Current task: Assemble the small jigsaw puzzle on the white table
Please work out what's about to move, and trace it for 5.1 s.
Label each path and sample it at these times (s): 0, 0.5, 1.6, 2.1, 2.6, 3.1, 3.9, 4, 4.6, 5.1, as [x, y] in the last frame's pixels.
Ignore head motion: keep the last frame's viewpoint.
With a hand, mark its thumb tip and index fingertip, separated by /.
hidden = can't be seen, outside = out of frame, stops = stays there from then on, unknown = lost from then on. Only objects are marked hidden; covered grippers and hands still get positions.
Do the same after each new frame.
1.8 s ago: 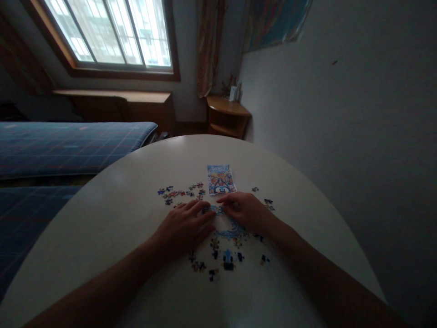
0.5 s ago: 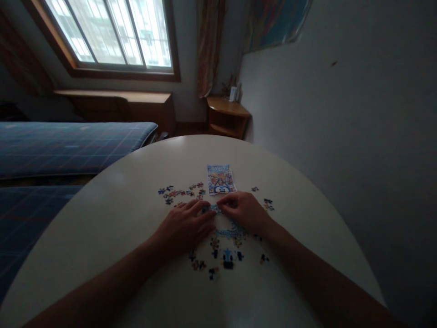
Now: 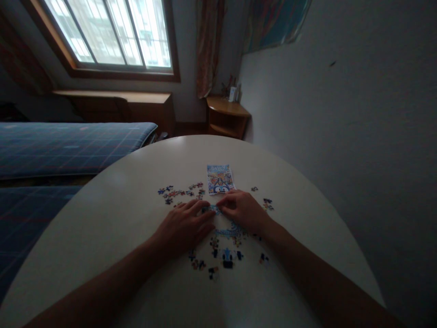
small light blue puzzle section: [210, 209] [212, 209] [215, 209] [215, 210] [221, 218] [221, 221] [215, 219] stops
left hand: [211, 224]/[216, 214] [211, 224]/[217, 215] [209, 222]/[215, 215] [209, 220]/[214, 213] [214, 241]/[224, 226] [216, 241]/[226, 230] [215, 222]/[215, 214] [215, 222]/[214, 216] [214, 220]/[217, 218] [215, 218]/[218, 217]
right hand: [221, 206]/[216, 207] [221, 215]/[217, 213] [223, 214]/[219, 207] [242, 207]/[238, 207] [241, 232]/[239, 218] [238, 234]/[236, 221] [233, 242]/[231, 220] [231, 237]/[231, 220] [227, 221]/[222, 219] [234, 230]/[233, 221]

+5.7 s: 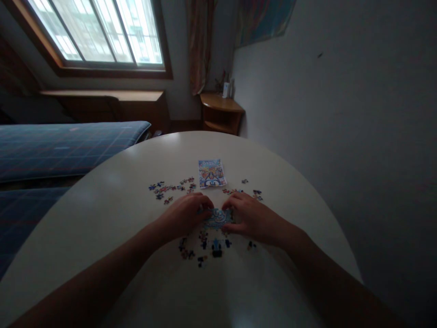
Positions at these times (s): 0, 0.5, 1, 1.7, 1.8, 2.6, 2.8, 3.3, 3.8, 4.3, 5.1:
right hand: [223, 229]/[223, 213] [224, 228]/[224, 213] [218, 218]/[217, 212] [220, 215]/[218, 212] [219, 215]/[217, 211] [220, 218]/[219, 219] [220, 217]/[219, 217] [225, 225]/[223, 217] [227, 234]/[219, 229] [227, 239]/[220, 227] [227, 244]/[219, 231]

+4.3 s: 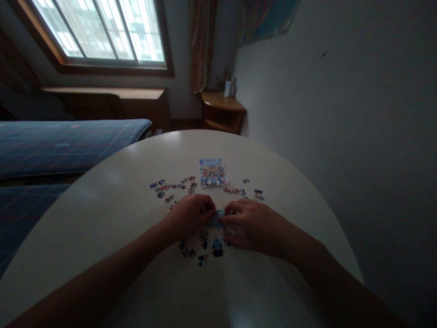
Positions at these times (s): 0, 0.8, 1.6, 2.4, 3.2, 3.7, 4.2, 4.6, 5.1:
small light blue puzzle section: [212, 215] hidden [206, 213] [204, 208] stops
light blue puzzle piece: hidden hidden [212, 211] [209, 206] [210, 205] [207, 207] [220, 200] hidden hidden
left hand: [213, 212]/[214, 213] [214, 212]/[216, 212] [203, 217]/[208, 212] [201, 210]/[207, 204] [200, 210]/[209, 208] [201, 211]/[206, 205] [200, 213]/[208, 208] [199, 213]/[208, 211] [199, 212]/[208, 213]
right hand: [227, 238]/[220, 226] [228, 243]/[219, 230] [223, 246]/[211, 223] [216, 241]/[210, 216] [215, 207]/[210, 203] [211, 209]/[212, 206] [222, 202]/[224, 199] [215, 207]/[214, 200] [210, 211]/[210, 213]

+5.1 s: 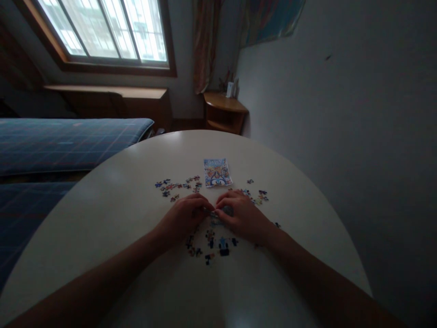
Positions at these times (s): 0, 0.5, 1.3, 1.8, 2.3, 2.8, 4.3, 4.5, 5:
left hand: [204, 212]/[214, 213] [205, 211]/[211, 208] [204, 212]/[209, 209] [205, 213]/[209, 210] [206, 215]/[209, 211] [204, 216]/[210, 210] [204, 221]/[210, 222] [201, 229]/[206, 228] [209, 235]/[210, 226]
right hand: [215, 211]/[215, 213] [218, 214]/[217, 215] [221, 227]/[214, 219] [219, 225]/[215, 225] [215, 223]/[216, 227] [219, 225]/[220, 230] [215, 223]/[214, 223] [215, 223]/[214, 223] [219, 224]/[220, 228]

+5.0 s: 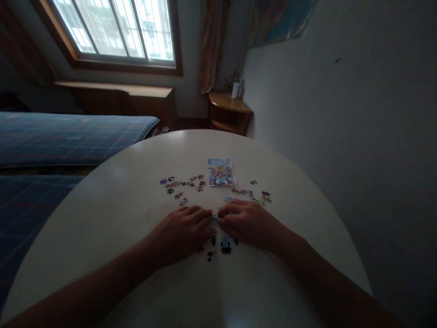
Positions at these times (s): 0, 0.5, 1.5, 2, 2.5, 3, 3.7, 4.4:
large light blue puzzle section: [217, 218] [218, 218] [219, 217] [219, 217] [226, 216] stops
light blue puzzle piece: [228, 199] [228, 199] [228, 199] [228, 199] [228, 199] [227, 200] [214, 207] [215, 208]
right hand: [221, 223]/[222, 227] [223, 222]/[219, 223] [223, 224]/[223, 229] [223, 224]/[220, 224] [231, 207]/[228, 206] [228, 201]/[227, 199] [218, 205]/[215, 206] [220, 206]/[215, 208]

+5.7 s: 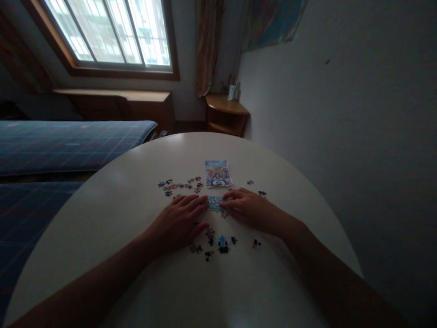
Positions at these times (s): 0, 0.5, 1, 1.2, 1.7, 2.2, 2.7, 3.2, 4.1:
blue and black puzzle cluster: [223, 244] [223, 244] [223, 245] [222, 240] [220, 228] [220, 230] stops
dark blue puzzle piece: [234, 240] [234, 240] [234, 240] [231, 236] [230, 225] stops
dark blue puzzle piece: [211, 241] [211, 241] [210, 234] [210, 231] [209, 224] [209, 228] [209, 228] hidden hidden
left hand: [207, 224]/[211, 205] [207, 222]/[212, 205] [211, 272]/[226, 256] [210, 273]/[225, 257] [199, 230]/[211, 224] [198, 229]/[212, 226] [200, 229]/[214, 223] [208, 251]/[222, 245] [202, 232]/[213, 230]
right hand: [229, 208]/[218, 206] [233, 206]/[228, 204] [237, 244]/[235, 235] [236, 247]/[230, 236] [232, 231]/[227, 224] [226, 235]/[220, 234] [227, 236]/[220, 235] [248, 224]/[246, 221] [250, 214]/[245, 215]

